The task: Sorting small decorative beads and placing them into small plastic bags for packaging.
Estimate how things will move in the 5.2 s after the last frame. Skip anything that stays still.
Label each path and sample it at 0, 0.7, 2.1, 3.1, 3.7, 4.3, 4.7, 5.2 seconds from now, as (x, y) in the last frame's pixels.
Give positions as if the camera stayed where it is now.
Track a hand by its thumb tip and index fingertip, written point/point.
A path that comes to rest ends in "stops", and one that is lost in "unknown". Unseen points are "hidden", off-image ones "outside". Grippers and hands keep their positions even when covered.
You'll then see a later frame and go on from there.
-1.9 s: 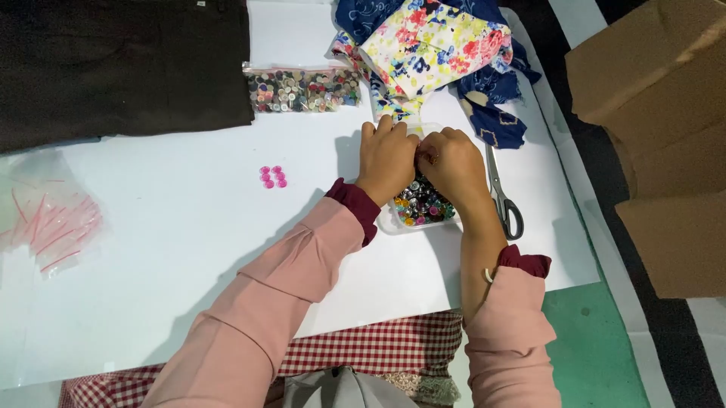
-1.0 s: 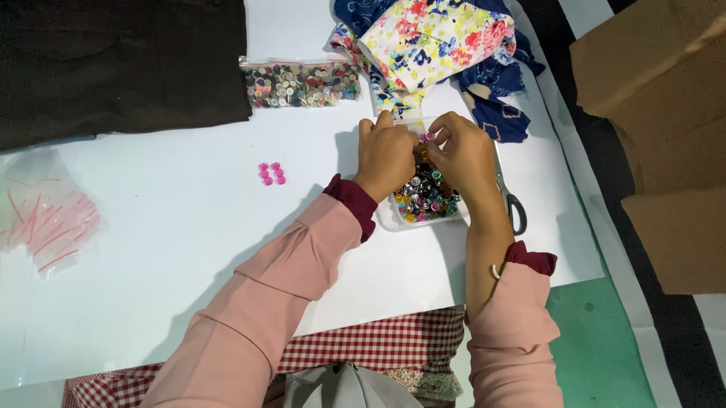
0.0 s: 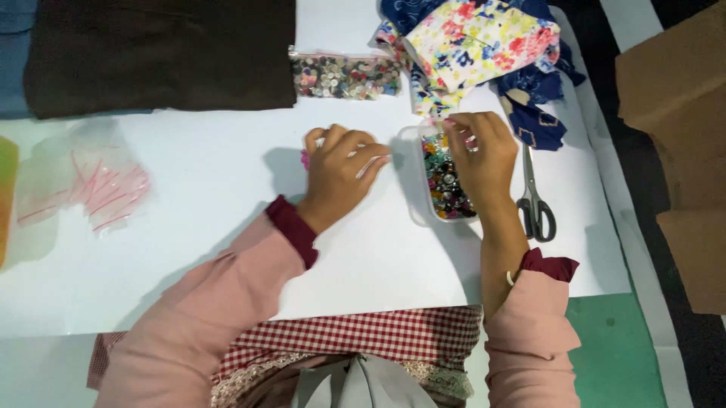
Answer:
small clear zip bag: hidden hidden hidden hidden (166, 177) (269, 136) (276, 148) (285, 144)
pink bead: (449, 122) hidden (324, 178) stops
left hand: (387, 155)/(386, 154) (311, 186)/(312, 179) (110, 201)/(86, 180) (53, 228)/outside (179, 181)/(174, 173) (268, 142)/(261, 140) (277, 144)/(269, 148) (307, 160)/(281, 120)
right hand: (448, 123)/(450, 121) (329, 178)/(332, 179) (238, 215)/(240, 215) (46, 212)/(34, 214) (176, 172)/(153, 148) (278, 133)/(269, 125) (285, 143)/(284, 137) (299, 133)/(283, 134)

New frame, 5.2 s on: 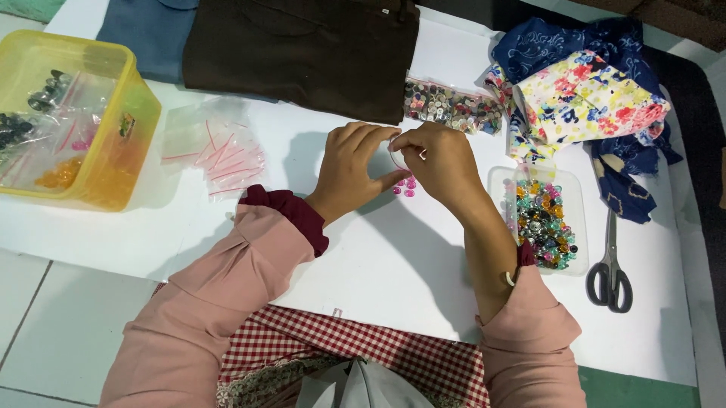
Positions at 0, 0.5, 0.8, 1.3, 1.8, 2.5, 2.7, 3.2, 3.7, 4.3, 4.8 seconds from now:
small clear zip bag: (395, 154) (385, 139) (383, 139) (383, 140) (384, 138) (386, 139) (378, 134) (378, 146) (377, 138) (375, 134) (383, 143)
pink bead: (399, 167) (399, 167) (399, 167) (402, 158) (405, 147) hidden hidden hidden hidden hidden hidden
left hand: (411, 173)/(400, 131) (395, 154)/(387, 125) (393, 152)/(386, 125) (392, 150)/(386, 125) (392, 150)/(385, 124) (400, 154)/(390, 127) (392, 145)/(382, 122) (383, 157)/(384, 137) (387, 142)/(378, 127) (390, 145)/(376, 119) (396, 157)/(385, 132)
right hand: (409, 147)/(394, 145) (419, 140)/(413, 131) (415, 162)/(403, 159) (409, 165)/(399, 161) (412, 150)/(404, 144) (405, 123)/(400, 115) (421, 144)/(413, 140) (402, 175)/(399, 171) (408, 171)/(406, 164) (409, 175)/(402, 171) (390, 140)/(387, 124)

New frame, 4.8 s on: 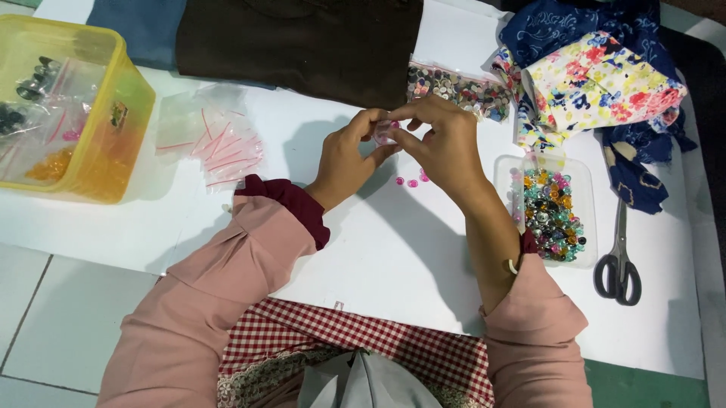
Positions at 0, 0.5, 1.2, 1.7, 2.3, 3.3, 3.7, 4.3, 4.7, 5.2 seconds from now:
pink bead: (424, 177) (425, 177) (410, 133) hidden hidden hidden hidden hidden hidden hidden
pink bead: (399, 180) (399, 180) (399, 180) (399, 180) (399, 180) (396, 126) hidden hidden hidden hidden
left hand: (398, 147)/(386, 120) (393, 156)/(387, 128) (394, 157)/(390, 129) (395, 155)/(388, 133) (390, 143)/(384, 123) (398, 152)/(389, 146) (396, 150)/(391, 137) (383, 147)/(387, 126) (387, 136)/(389, 128) (383, 116)/(387, 105)
right hand: (392, 129)/(388, 112) (429, 176)/(427, 173) (407, 142)/(407, 126) (396, 141)/(390, 135) (406, 195)/(398, 177) (392, 134)/(398, 121) (394, 133)/(391, 120) (393, 147)/(389, 115) (386, 146)/(380, 109) (402, 125)/(400, 118)

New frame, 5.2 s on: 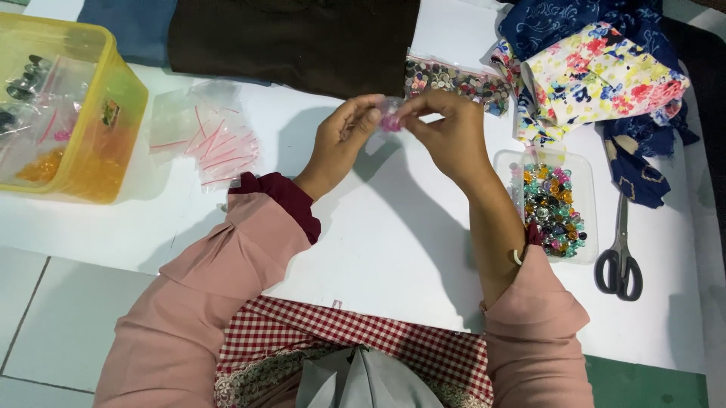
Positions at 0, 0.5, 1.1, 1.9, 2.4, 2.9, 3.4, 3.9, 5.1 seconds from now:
small clear zip bag: (389, 117) (384, 133) (295, 173) (19, 123) (63, 127) hidden hidden hidden hidden
left hand: (379, 109)/(383, 97) (396, 142)/(391, 120) (294, 174)/(296, 174) outside (43, 143)/(57, 154) (34, 87)/(37, 74) (426, 152)/(435, 143) (536, 195)/(544, 188) (536, 178)/(539, 176)
right hand: (399, 118)/(396, 110) (398, 132)/(398, 120) (313, 157)/(314, 119) (50, 99)/(24, 90) (115, 110)/(105, 123) (143, 90)/(134, 96) (496, 142)/(491, 133) (568, 189)/(563, 181) (558, 185)/(555, 172)

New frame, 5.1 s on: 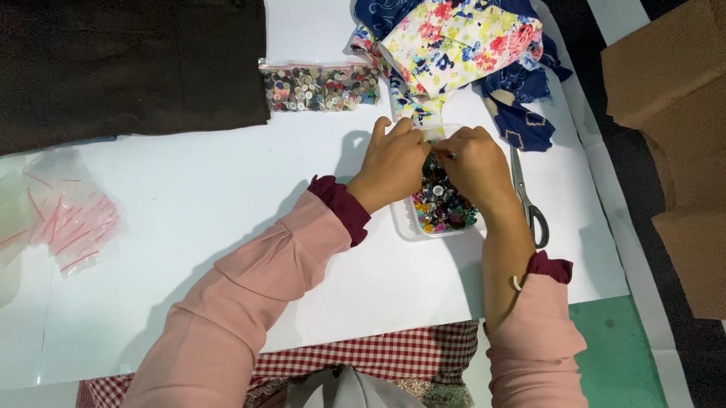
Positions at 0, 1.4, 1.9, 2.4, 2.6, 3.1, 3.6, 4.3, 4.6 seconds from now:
orange bead: hidden (412, 156) (280, 163) (284, 165) stops
orange bead: hidden hidden hidden hidden hidden hidden hidden (402, 160) (320, 164)
left hand: (419, 161)/(421, 159) (411, 159)/(414, 152) (281, 165)/(283, 158) (283, 170)/(284, 157) (290, 175)/(284, 149) (399, 185)/(403, 178) (418, 144)/(415, 159) (406, 162)/(401, 155) (320, 169)/(314, 160)
right hand: (444, 162)/(438, 150) (443, 150)/(441, 138) (314, 173)/(307, 167) (303, 162)/(296, 156) (320, 149)/(310, 141) (437, 150)/(432, 145) (437, 155)/(428, 150) (442, 143)/(435, 134) (410, 136)/(400, 126)

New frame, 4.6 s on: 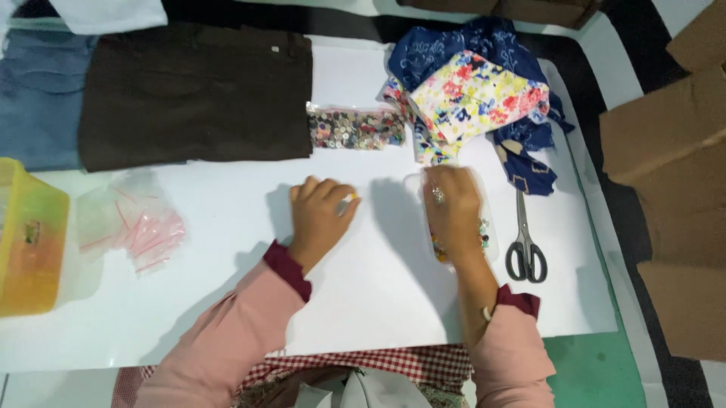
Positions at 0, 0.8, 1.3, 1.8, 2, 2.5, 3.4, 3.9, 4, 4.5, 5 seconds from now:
orange bead: (354, 196) (341, 191) (333, 188) stops
left hand: (355, 201)/(352, 193) (331, 206)/(334, 191) (437, 208)/(440, 201) (457, 206)/(459, 199) (457, 206)/(461, 196) (463, 210)/(460, 202) (322, 205)/(323, 200) (323, 211)/(320, 200) (324, 211)/(320, 197) (346, 209)/(353, 202) (448, 193)/(451, 193)
right hand: (434, 181)/(427, 173) (349, 205)/(339, 191) (482, 204)/(473, 194) (475, 211)/(472, 193) (474, 211)/(471, 193) (466, 211)/(469, 187) (337, 209)/(329, 189) (337, 198)/(336, 187) (337, 197)/(337, 187) (423, 201)/(422, 186) (476, 204)/(470, 192)

